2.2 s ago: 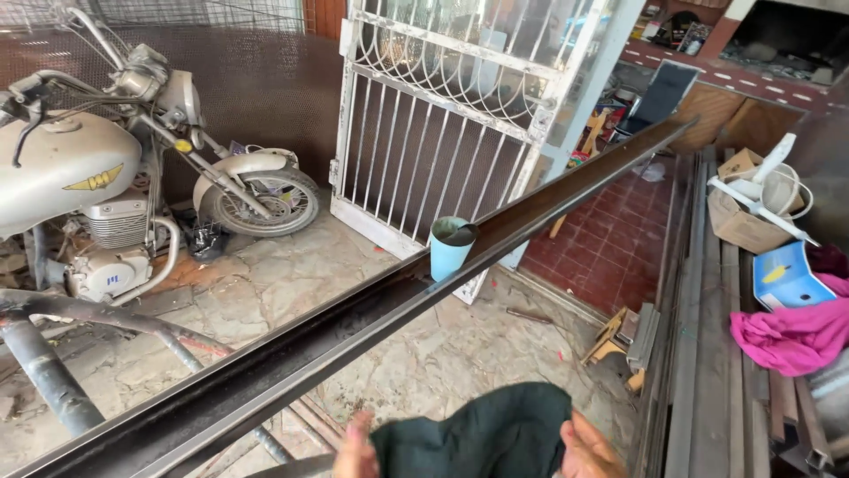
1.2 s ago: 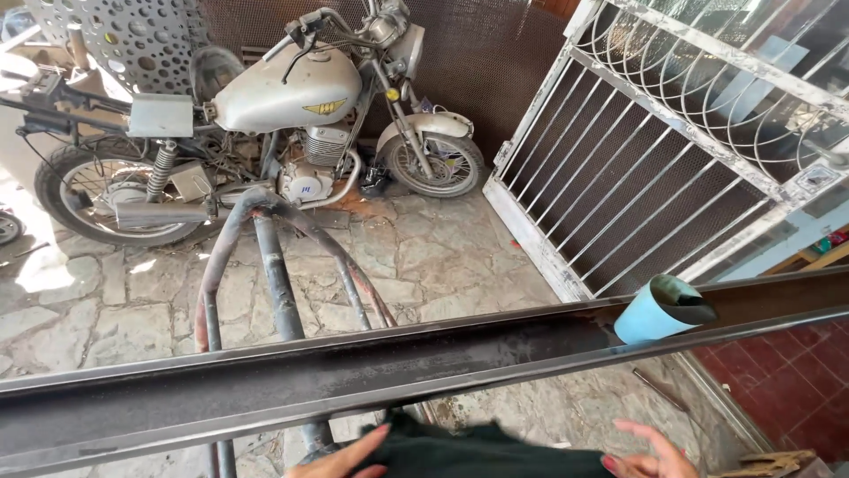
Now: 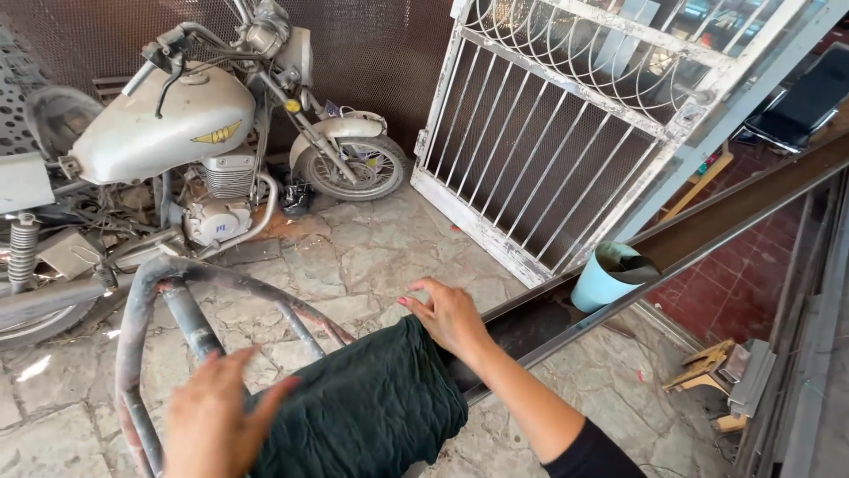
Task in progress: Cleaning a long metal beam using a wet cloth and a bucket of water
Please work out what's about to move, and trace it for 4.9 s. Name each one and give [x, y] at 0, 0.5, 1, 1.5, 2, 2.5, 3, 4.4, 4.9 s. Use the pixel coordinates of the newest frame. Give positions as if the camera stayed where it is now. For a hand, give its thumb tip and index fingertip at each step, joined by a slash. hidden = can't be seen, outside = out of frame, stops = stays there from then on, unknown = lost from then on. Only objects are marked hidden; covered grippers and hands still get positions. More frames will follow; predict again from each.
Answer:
dark green cloth: [361, 405] [379, 389] [341, 388] [363, 403] [356, 429] outside outside hidden hidden
dark scouring pad: [635, 272] [635, 272] [635, 272] [635, 272] [635, 272] [663, 252] [670, 244] [679, 243] [669, 252]
left hand: [294, 388]/[254, 345] [386, 404]/[342, 351] [318, 399]/[305, 370] [384, 387]/[340, 366] [383, 388]/[359, 362] [246, 461]/[238, 423] [254, 450]/[245, 420] unknown
right hand: [402, 298]/[409, 286] [509, 394]/[505, 361] [657, 333]/[654, 309] [624, 290]/[656, 228] [642, 268]/[688, 222] [669, 262]/[670, 244] [667, 253]/[672, 243] [707, 245]/[701, 202] [700, 255]/[679, 250]

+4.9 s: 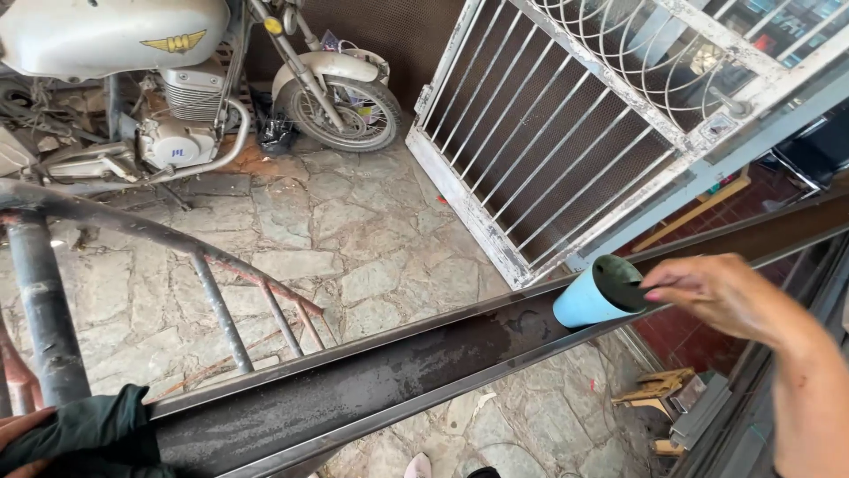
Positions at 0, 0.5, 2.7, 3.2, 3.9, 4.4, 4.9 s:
dark green cloth: hidden hidden [656, 473] [657, 267] [621, 249] stops
dark scouring pad: [631, 289] [493, 319] [424, 353] [435, 357] [376, 390] [411, 382] [410, 377]
right hand: [666, 302]/[644, 291] [577, 314]/[554, 303] [679, 465]/[682, 451] [669, 270]/[666, 264] [638, 246]/[644, 254] [637, 253]/[641, 260] [636, 257]/[638, 257]

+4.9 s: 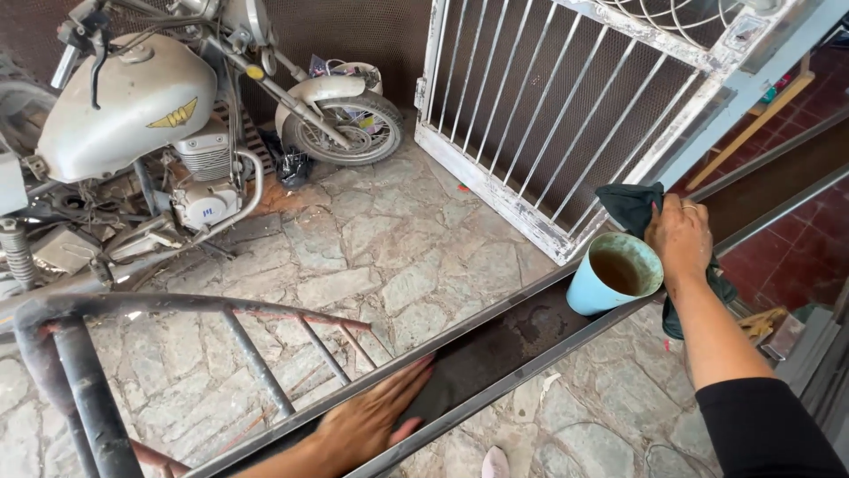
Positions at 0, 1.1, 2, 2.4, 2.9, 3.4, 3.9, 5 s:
dark scouring pad: [430, 398] [471, 370] [477, 341] [509, 328] [506, 329] [460, 353] [467, 351] [490, 350]
left hand: [431, 422]/[438, 366] [476, 395]/[485, 341] [485, 385]/[500, 335] [519, 366]/[532, 318] [521, 367]/[530, 317] [484, 388]/[493, 335] [485, 386]/[495, 333] [453, 397]/[482, 372]

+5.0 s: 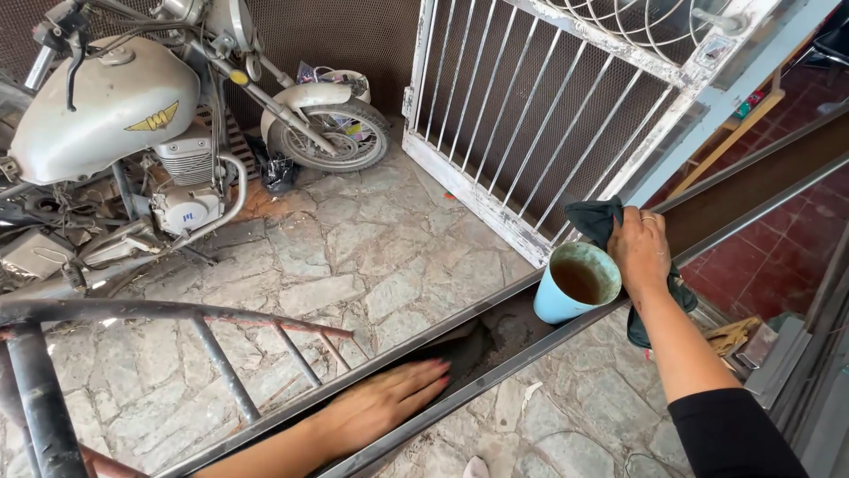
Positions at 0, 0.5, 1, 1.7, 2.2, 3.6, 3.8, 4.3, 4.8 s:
dark scouring pad: [454, 357] [447, 370] [388, 413] [428, 381] [469, 353] [448, 374] [462, 367] [426, 384] [417, 391]
left hand: [415, 406]/[445, 379] [427, 414]/[446, 372] [357, 448]/[385, 406] [424, 414]/[437, 366] [458, 373]/[469, 346] [431, 414]/[446, 363] [435, 399]/[464, 362] [428, 405]/[446, 365] [409, 426]/[438, 387]

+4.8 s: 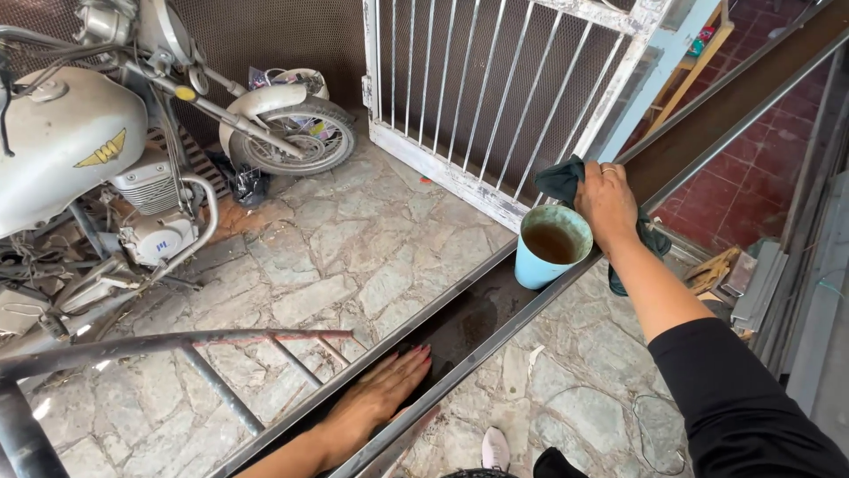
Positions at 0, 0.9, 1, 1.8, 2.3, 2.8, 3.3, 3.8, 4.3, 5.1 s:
dark scouring pad: [411, 372] [455, 338] [431, 356] [442, 352] [438, 350] [479, 324] [387, 404] [390, 402] [373, 415] [358, 433]
left hand: [409, 406]/[431, 365] [420, 366]/[467, 329] [409, 383]/[448, 340] [435, 378]/[447, 329] [407, 392]/[435, 354] [463, 336]/[490, 300] [374, 422]/[396, 374] [382, 415]/[408, 376] [355, 448]/[370, 400] [346, 459]/[365, 406]

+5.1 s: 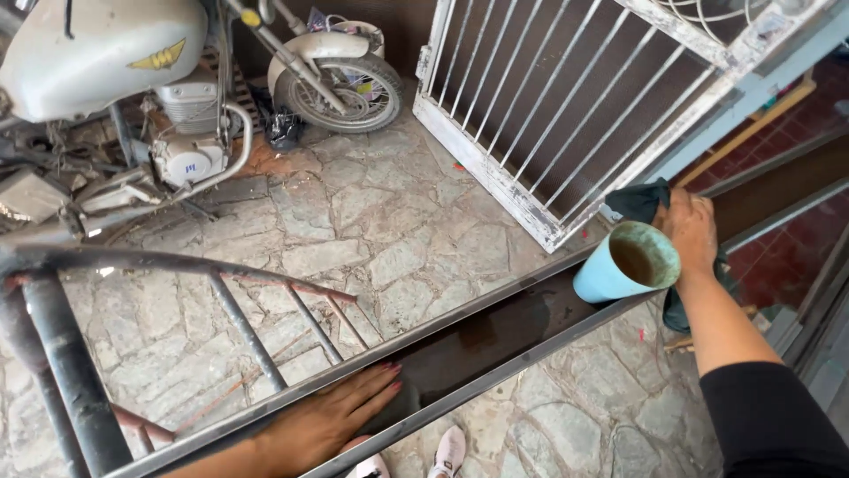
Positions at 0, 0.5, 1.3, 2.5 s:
dark scouring pad: [398, 404] [447, 367] [458, 358] [457, 363]
left hand: [383, 427]/[408, 379] [435, 398]/[458, 357] [447, 386]/[468, 345] [448, 395]/[464, 349]

